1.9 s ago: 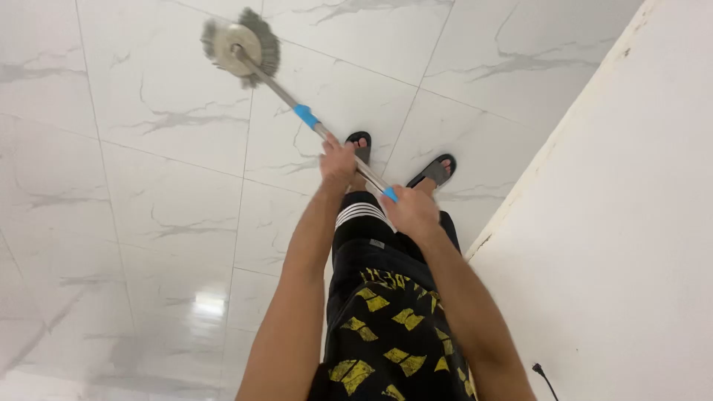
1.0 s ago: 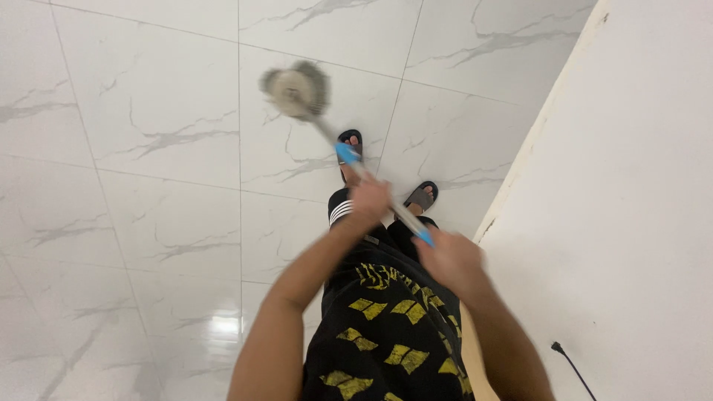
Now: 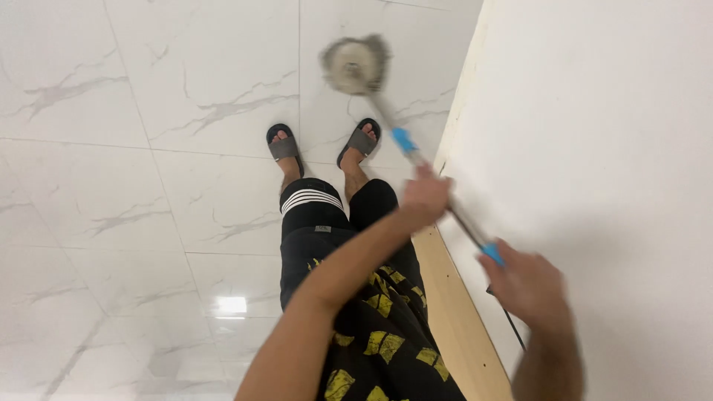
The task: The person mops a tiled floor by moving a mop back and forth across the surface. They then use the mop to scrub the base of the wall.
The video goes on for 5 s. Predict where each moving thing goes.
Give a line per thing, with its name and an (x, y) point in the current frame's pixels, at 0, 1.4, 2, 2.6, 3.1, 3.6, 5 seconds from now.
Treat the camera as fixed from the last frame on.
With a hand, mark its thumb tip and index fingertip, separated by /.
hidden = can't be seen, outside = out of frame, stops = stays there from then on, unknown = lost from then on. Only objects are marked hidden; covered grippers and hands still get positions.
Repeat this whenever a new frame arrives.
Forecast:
spin mop with round gray head and metal-and-blue handle: (403, 140) (164, 131) (251, 166) (357, 193) (356, 205) (428, 234) (285, 233)
left hand: (445, 206)/(445, 185) (242, 173)/(233, 154) (311, 220)/(305, 202) (402, 234)/(399, 225) (391, 244)/(391, 231) (461, 288)/(462, 268) (322, 295)/(319, 282)
right hand: (480, 255)/(488, 256) (244, 212)/(261, 209) (305, 273)/(323, 254) (433, 295)/(447, 287) (420, 299)/(427, 286) (486, 350)/(501, 341) (331, 355)/(354, 339)

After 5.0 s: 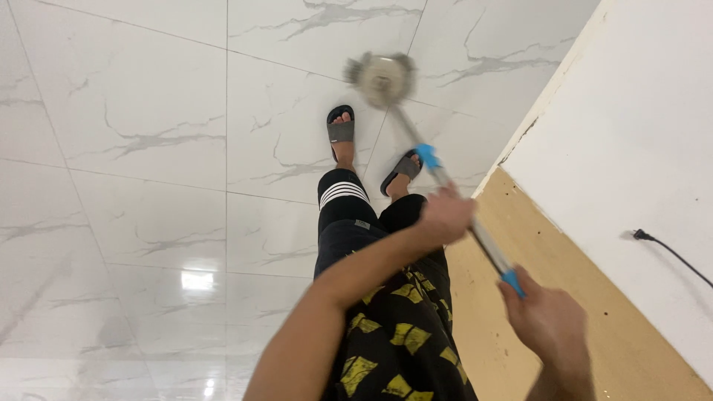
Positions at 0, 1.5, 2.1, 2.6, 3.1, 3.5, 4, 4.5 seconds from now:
spin mop with round gray head and metal-and-blue handle: (428, 157) (385, 199) (459, 239) (288, 184) (404, 226) (305, 164) (394, 221) (324, 215)
left hand: (467, 228)/(458, 216) (406, 224)/(400, 212) (476, 290)/(478, 275) (332, 209)/(326, 197) (428, 279)/(428, 268) (347, 191)/(343, 181) (421, 276)/(420, 260) (347, 239)/(342, 224)
right hand: (502, 286)/(519, 273) (447, 268)/(451, 258) (501, 343)/(510, 333) (360, 264)/(367, 258) (449, 334)/(461, 326) (371, 261)/(381, 262) (436, 333)/(449, 325) (383, 283)/(388, 277)

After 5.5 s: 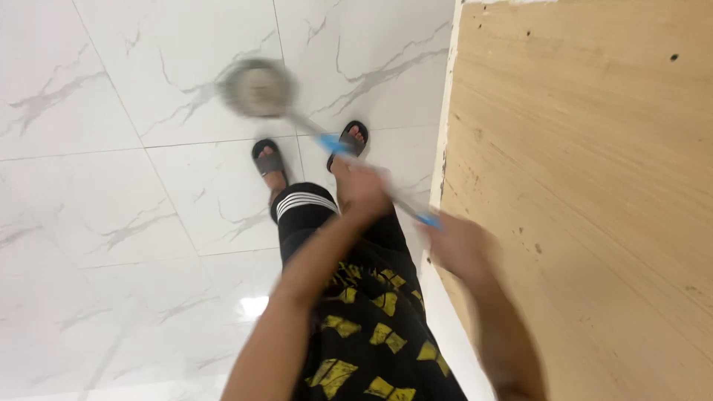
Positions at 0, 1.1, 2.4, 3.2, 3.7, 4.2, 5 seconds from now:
spin mop with round gray head and metal-and-blue handle: (333, 145) (218, 158) (458, 214) (422, 217) (319, 237) (288, 235) (216, 260)
left hand: (382, 192)/(375, 186) (282, 193)/(277, 184) (491, 267)/(492, 254) (453, 253)/(451, 248) (366, 275)/(364, 256) (336, 243)/(326, 234) (266, 258)/(257, 249)
right hand: (420, 223)/(423, 228) (282, 252)/(298, 236) (521, 329)/(541, 318) (492, 325)/(505, 315) (376, 334)/(388, 316) (343, 332)/(357, 317) (289, 299)/(298, 291)

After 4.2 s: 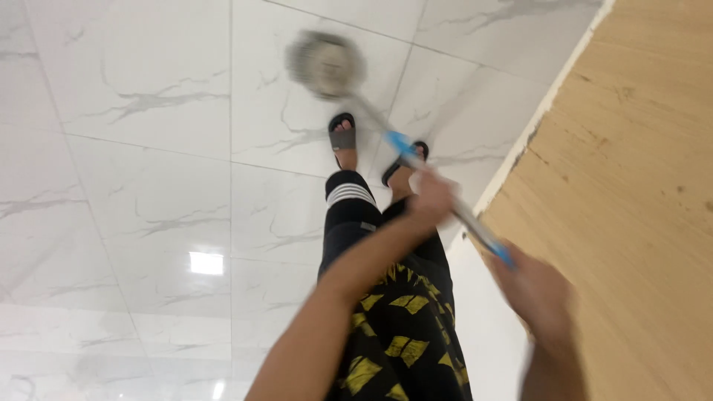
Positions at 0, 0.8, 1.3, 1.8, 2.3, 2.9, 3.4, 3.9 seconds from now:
spin mop with round gray head and metal-and-blue handle: (400, 144) (300, 153) (551, 237) (394, 186) (528, 239) (300, 190) (408, 227) (319, 209)
left hand: (434, 174)/(421, 163) (337, 176)/(329, 163) (554, 281)/(554, 267) (416, 208)/(411, 199) (543, 287)/(539, 278) (354, 221)/(346, 212) (431, 272)/(430, 255) (353, 233)/(344, 221)
right hand: (489, 255)/(497, 244) (382, 219)/(388, 215) (591, 340)/(599, 336) (466, 257)/(470, 248) (570, 347)/(582, 341) (383, 266)/(392, 256) (465, 340)/(477, 324) (387, 273)/(394, 269)

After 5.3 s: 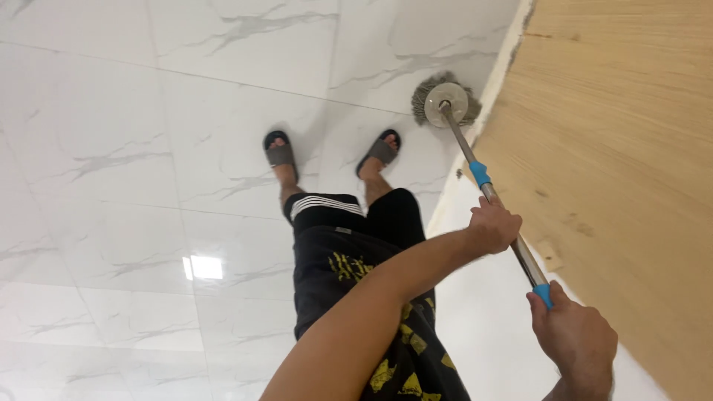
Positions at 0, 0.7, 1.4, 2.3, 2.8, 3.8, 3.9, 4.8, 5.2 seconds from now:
spin mop with round gray head and metal-and-blue handle: (479, 174) (229, 123) (215, 151) outside outside outside outside outside outside
left hand: (499, 234)/(501, 222) (313, 183)/(312, 168) (273, 182)/(263, 181) outside outside outside outside outside outside
right hand: (529, 298)/(547, 291) (301, 214)/(317, 201) (277, 235)/(293, 229) outside unknown

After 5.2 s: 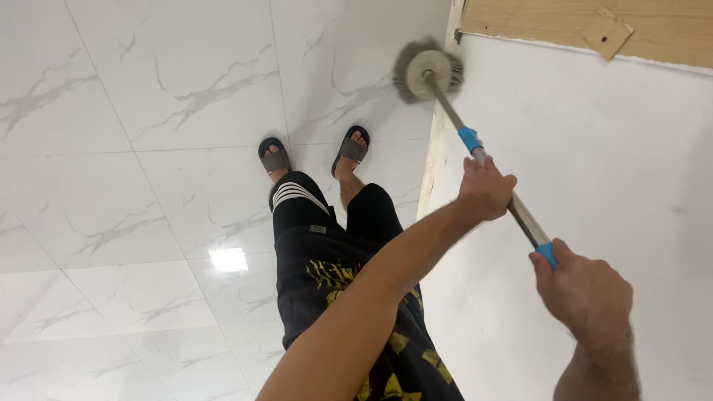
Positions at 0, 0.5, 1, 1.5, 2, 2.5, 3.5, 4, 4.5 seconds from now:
spin mop with round gray head and metal-and-blue handle: (470, 139) (278, 128) (457, 148) (152, 165) (358, 171) (154, 175) (297, 192) (449, 219) (203, 208)
left hand: (502, 204)/(500, 184) (345, 172)/(329, 156) (490, 210)/(486, 199) (237, 190)/(228, 181) (393, 234)/(393, 219) (229, 200)/(217, 184) (345, 210)/(341, 205) (481, 269)/(479, 250) (269, 216)/(268, 218)
right hand: (531, 260)/(552, 252) (372, 193)/(382, 194) (513, 268)/(535, 267) (237, 223)/(253, 218) (393, 296)/(421, 290) (247, 227)/(258, 222) (380, 252)/(388, 248) (498, 326)/(517, 316) (275, 276)/(288, 259)

